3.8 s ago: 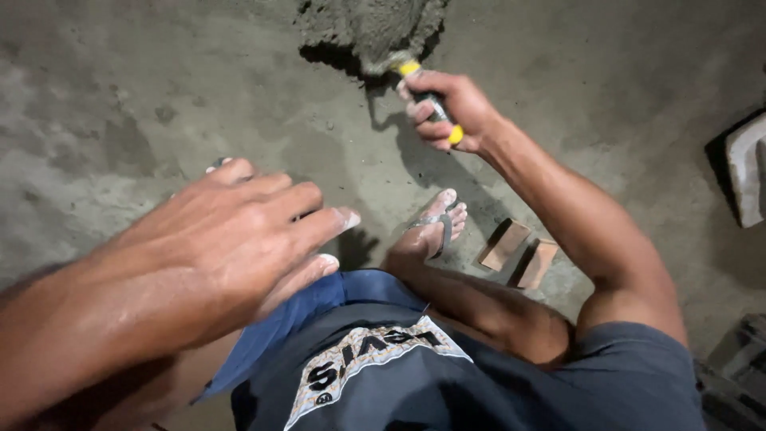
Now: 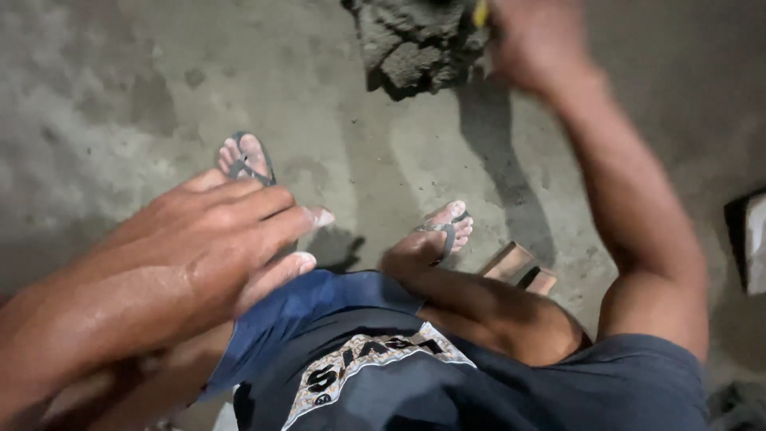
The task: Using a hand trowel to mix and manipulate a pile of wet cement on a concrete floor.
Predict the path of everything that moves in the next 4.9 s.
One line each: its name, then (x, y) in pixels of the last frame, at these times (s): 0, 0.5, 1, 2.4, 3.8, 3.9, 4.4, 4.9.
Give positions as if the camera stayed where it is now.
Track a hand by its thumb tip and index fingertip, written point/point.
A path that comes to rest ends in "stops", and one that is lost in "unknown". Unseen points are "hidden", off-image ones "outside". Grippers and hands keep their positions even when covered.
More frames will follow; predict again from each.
hand trowel with yellow and black handle: (479, 14) hidden hidden (549, 57) (424, 108) (426, 107) (491, 62) (502, 69)
left hand: (308, 267)/(305, 235) (356, 263)/(362, 226) (350, 277)/(341, 251) (352, 263)/(345, 238) (328, 265)/(330, 231) (330, 261)/(330, 230) (337, 255)/(346, 215) (332, 257)/(333, 222)
right hand: (498, 29)/(503, 16) (583, 24)/(593, 33) unknown

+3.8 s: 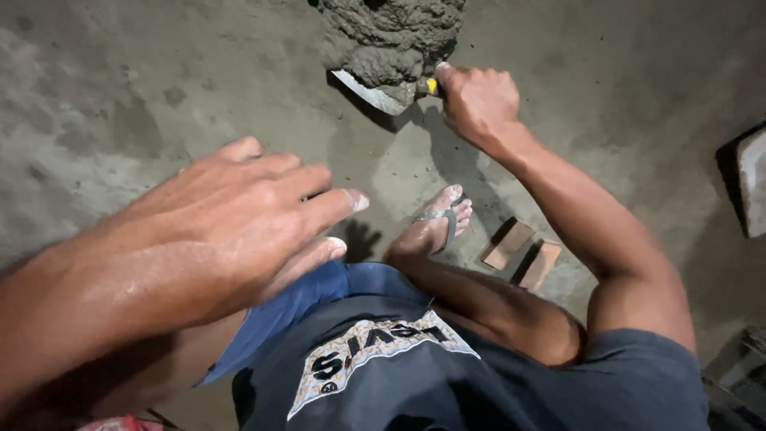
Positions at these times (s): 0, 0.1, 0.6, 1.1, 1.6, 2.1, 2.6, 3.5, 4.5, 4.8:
hand trowel with yellow and black handle: (410, 90) (413, 87) (474, 28) (483, 41) (488, 38) (485, 42) (499, 27) (488, 62) (464, 23) (468, 51)
left hand: (339, 248)/(336, 215) (340, 244)/(336, 214) (346, 238)/(349, 198) (341, 241)/(338, 207) (341, 241)/(344, 209) (341, 239)/(343, 209) (339, 235)/(336, 209) (347, 245)/(329, 222) (344, 243)/(337, 212) (341, 238)/(341, 207)
right hand: (459, 92)/(450, 90) (458, 95)/(451, 88) (466, 51)/(477, 58) (491, 60)/(495, 60) (499, 57)/(504, 62) (496, 62)/(498, 59) (507, 53)/(514, 53) (514, 82)/(513, 82) (499, 41)/(501, 34) (508, 80)/(517, 70)

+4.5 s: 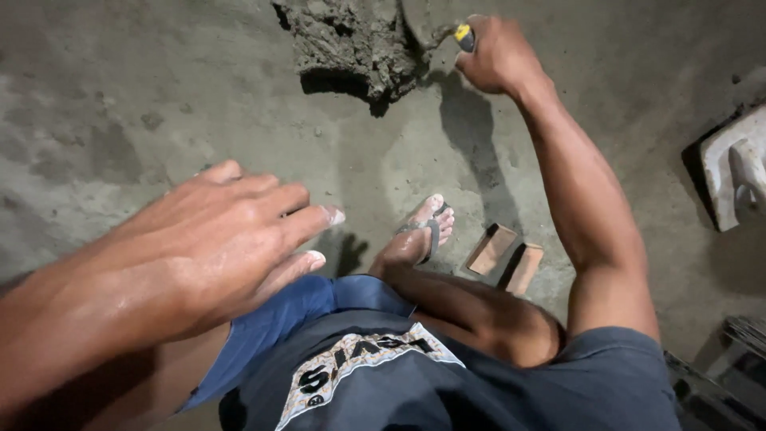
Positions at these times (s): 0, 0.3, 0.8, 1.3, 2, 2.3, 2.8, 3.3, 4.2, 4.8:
hand trowel with yellow and black handle: (433, 42) (437, 69) (426, 104) (412, 68) (342, 151) (335, 92) (390, 53) (355, 179) (400, 50) (461, 146)
left hand: (319, 262)/(313, 231) (317, 257)/(316, 226) (312, 264)/(311, 236) (324, 267)/(318, 239) (320, 265)/(313, 237) (325, 277)/(318, 252) (324, 274)/(321, 245) (324, 264)/(315, 236) (329, 272)/(326, 240) (322, 263)/(313, 233)
right hand: (467, 59)/(469, 52) (476, 95)/(484, 86) (475, 98)/(469, 98) (473, 78)/(467, 67) (373, 179)/(370, 167) (361, 123)/(365, 111) (398, 75)/(385, 83) (395, 187)/(395, 189) (420, 66)/(432, 78) (510, 131)/(506, 130)

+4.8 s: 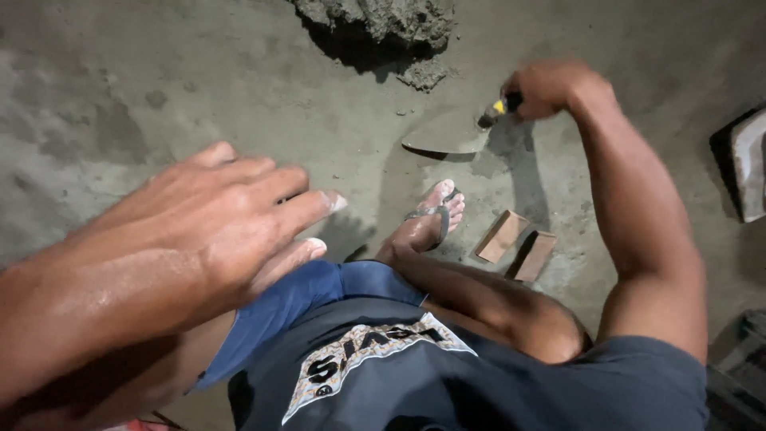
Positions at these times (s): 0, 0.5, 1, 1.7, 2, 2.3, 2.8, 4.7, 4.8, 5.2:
hand trowel with yellow and black handle: (470, 129) (465, 22) (418, 19) (428, 108) (423, 55) (424, 34) (460, 81) outside outside outside
left hand: (319, 253)/(310, 221) (332, 264)/(341, 215) (338, 259)/(337, 219) (322, 254)/(322, 220) (321, 269)/(326, 222) (330, 263)/(335, 218) (307, 254)/(308, 212) (312, 258)/(316, 219) (315, 262)/(319, 223) (331, 252)/(329, 223)
right hand: (522, 113)/(518, 113) (539, 55)/(536, 44) (437, 22)/(459, 48) (480, 97)/(477, 90) (495, 58)/(469, 38) (461, 43)/(461, 35) (451, 135)/(457, 135) outside outside outside/(425, 6)

